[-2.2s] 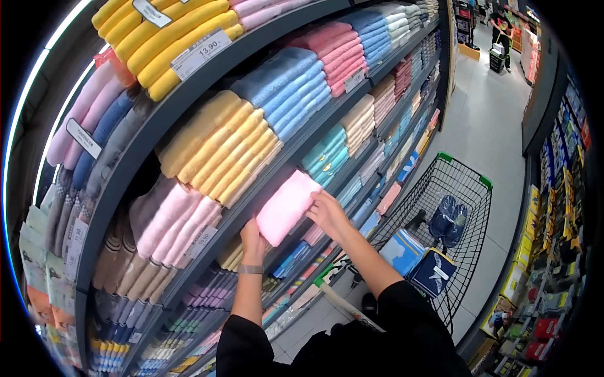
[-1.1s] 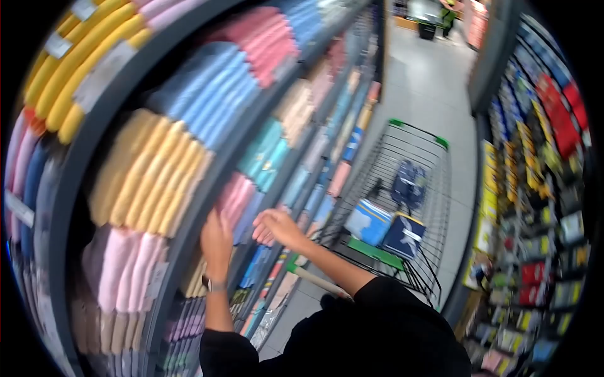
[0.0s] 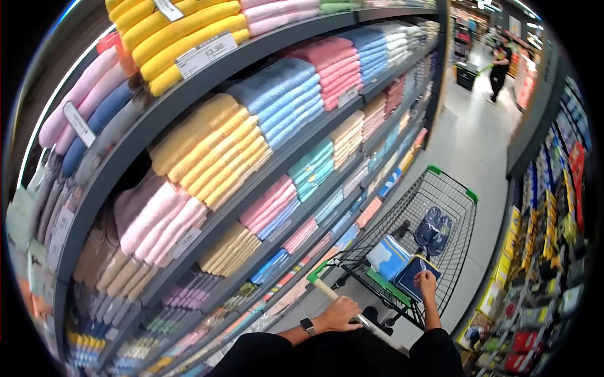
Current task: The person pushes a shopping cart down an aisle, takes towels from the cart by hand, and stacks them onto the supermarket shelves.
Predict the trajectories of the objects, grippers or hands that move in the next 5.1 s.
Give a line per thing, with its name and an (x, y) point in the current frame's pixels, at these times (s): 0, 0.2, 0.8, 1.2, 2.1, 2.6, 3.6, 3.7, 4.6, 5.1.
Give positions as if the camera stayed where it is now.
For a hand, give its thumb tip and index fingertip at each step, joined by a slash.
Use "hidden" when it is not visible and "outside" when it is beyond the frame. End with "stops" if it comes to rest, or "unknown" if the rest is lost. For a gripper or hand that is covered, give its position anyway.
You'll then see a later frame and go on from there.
shopping cart with green trim: (412, 247) (415, 247) (429, 232) (426, 231) (408, 263) (372, 325) (352, 325) stops
navy towels with white bird pattern: (415, 277) (415, 277) (437, 254) (432, 258) (426, 266) (302, 347) outside outside outside outside
left hand: (362, 324)/(358, 313) (377, 323)/(369, 318) (392, 314)/(385, 314) (385, 323)/(381, 321) (372, 339)/(366, 336) (312, 359)/(313, 352) outside/(196, 373) outside/(176, 373) (154, 374)/(153, 371) (159, 368)/(164, 370)
right hand: (422, 272)/(418, 275) (428, 266)/(426, 269) (441, 269)/(445, 264) (433, 274)/(439, 268) (436, 271)/(442, 270) (408, 291)/(404, 281) (242, 362)/(241, 367) (237, 365)/(237, 370) (179, 372)/(179, 375) (176, 374)/(181, 375)

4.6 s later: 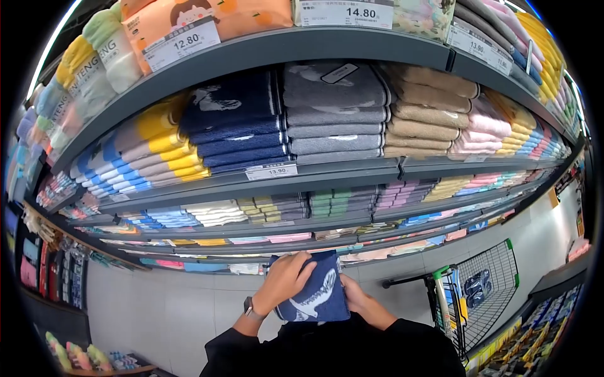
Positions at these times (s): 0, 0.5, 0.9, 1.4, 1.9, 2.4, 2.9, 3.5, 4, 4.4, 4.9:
navy towels with white bird pattern: (312, 288) (317, 288) (316, 265) (318, 249) (312, 257) (310, 270) (261, 182) (233, 103) (246, 96) (238, 100) (238, 102)
left hand: (315, 266)/(309, 260) (299, 258)/(295, 263) (270, 274)/(288, 270) (266, 284)/(311, 288) (257, 274)/(298, 262) (251, 294)/(283, 281) (211, 208)/(210, 182) (178, 80)/(178, 73) (213, 96)/(206, 76) (202, 109)/(202, 83) (210, 113)/(212, 77)
right hand: (330, 275)/(315, 279) (335, 276)/(327, 279) (347, 254)/(334, 255) (357, 239)/(339, 238) (343, 251)/(331, 247) (338, 268)/(331, 264) (298, 182)/(297, 152) (255, 58)/(258, 55) (257, 45)/(261, 33) (247, 56)/(254, 47) (229, 89)/(236, 63)

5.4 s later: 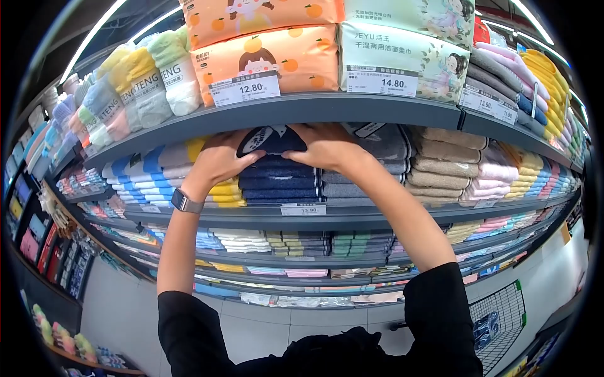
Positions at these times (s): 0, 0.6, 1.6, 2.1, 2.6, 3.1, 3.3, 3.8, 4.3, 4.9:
shopping cart with green trim: (493, 325) (493, 325) (493, 325) (493, 333) (470, 342) (437, 353) (431, 354) (425, 362) (422, 375) outside
left hand: (260, 154)/(252, 126) (260, 139)/(254, 129) (318, 300)/(323, 301) (389, 324)/(389, 326) (355, 344)/(357, 345) (330, 350)/(333, 353) (332, 349)/(336, 349) outside/(355, 374) outside outside
right hand: (287, 155)/(286, 116) (296, 156)/(299, 115) (478, 299)/(479, 294) (460, 339)/(463, 341) (433, 348)/(434, 353) (401, 354)/(403, 359) (395, 351)/(397, 357) (382, 352)/(388, 353) (372, 366)/(376, 367) outside

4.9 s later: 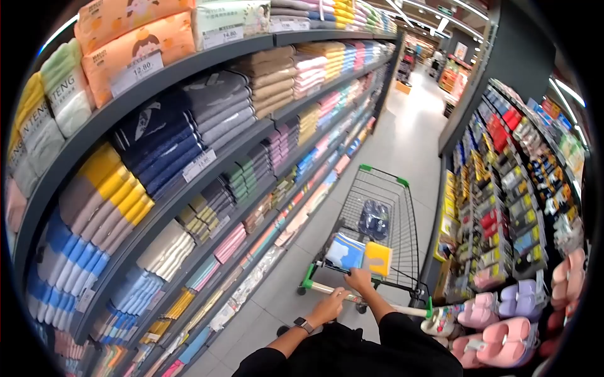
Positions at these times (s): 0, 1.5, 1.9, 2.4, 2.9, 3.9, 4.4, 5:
shopping cart with green trim: (370, 240) (329, 319) (323, 319) (327, 308) (326, 298) (324, 302) stops
blue and white towels with yellow stripe: (345, 252) (345, 252) (345, 252) (307, 311) (307, 314) (316, 306) (272, 313) (210, 343)
left hand: (341, 303)/(348, 291) outside outside outside outside/(267, 376) outside/(266, 372) (194, 368)/(215, 361) (140, 376)/(140, 356)
right hand: (345, 275)/(351, 275) (280, 352)/(288, 350) (277, 354)/(284, 353) (318, 319)/(317, 322) (311, 317)/(314, 319) (323, 301)/(322, 304) (264, 351)/(259, 337) (173, 376)/(174, 358)

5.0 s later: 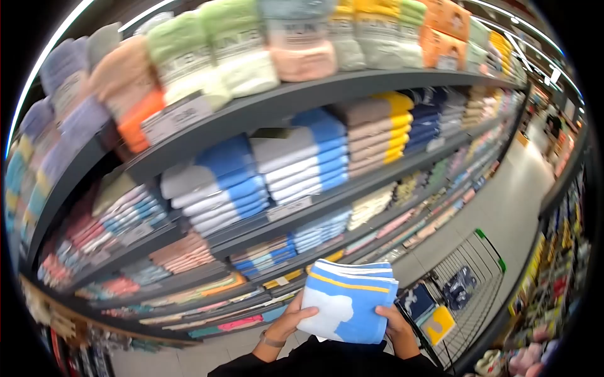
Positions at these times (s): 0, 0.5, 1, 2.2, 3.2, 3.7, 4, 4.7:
blue and white towels with yellow stripe: (347, 303) (328, 290) (336, 281) (352, 302) (342, 297) (351, 290) (346, 288) (351, 275)
left hand: (316, 307)/(316, 287) (305, 300)/(293, 267) (309, 273)/(297, 256) (332, 279)/(325, 274) (322, 269)/(317, 261) (333, 286)/(328, 274) (323, 282)/(318, 273) (313, 290)/(320, 277)
right hand: (373, 308)/(364, 294) (357, 282)/(349, 278) (372, 281)/(363, 267) (369, 279)/(349, 279) (357, 306)/(354, 291) (377, 287)/(369, 281) (374, 286)/(361, 281) (379, 278)/(367, 270)

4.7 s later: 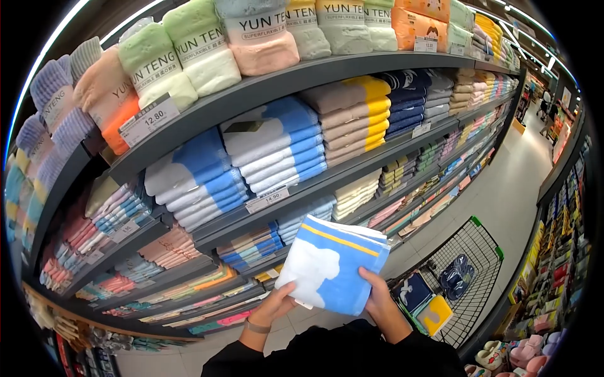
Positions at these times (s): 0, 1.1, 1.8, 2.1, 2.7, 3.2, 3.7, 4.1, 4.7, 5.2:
blue and white towels with yellow stripe: (333, 266) (274, 131) (268, 126) (266, 120) (264, 123) (263, 122) (262, 118) (260, 118) (268, 115) (272, 118)
left hand: (292, 281)/(302, 268) (225, 123)/(234, 121) (217, 123)/(209, 104) (209, 122)/(209, 106) (222, 119)/(219, 110) (223, 143)/(226, 120) (226, 142)/(225, 121) (232, 137)/(217, 122) (253, 111)/(248, 107) (236, 140)/(240, 119)
right hand: (360, 269)/(349, 261) (307, 93)/(292, 100) (306, 91)/(296, 91) (300, 104)/(305, 91) (307, 114)/(301, 99) (275, 129)/(258, 116) (268, 98)/(269, 97) (257, 101)/(265, 95) (279, 117)/(278, 107) (311, 132)/(306, 117)

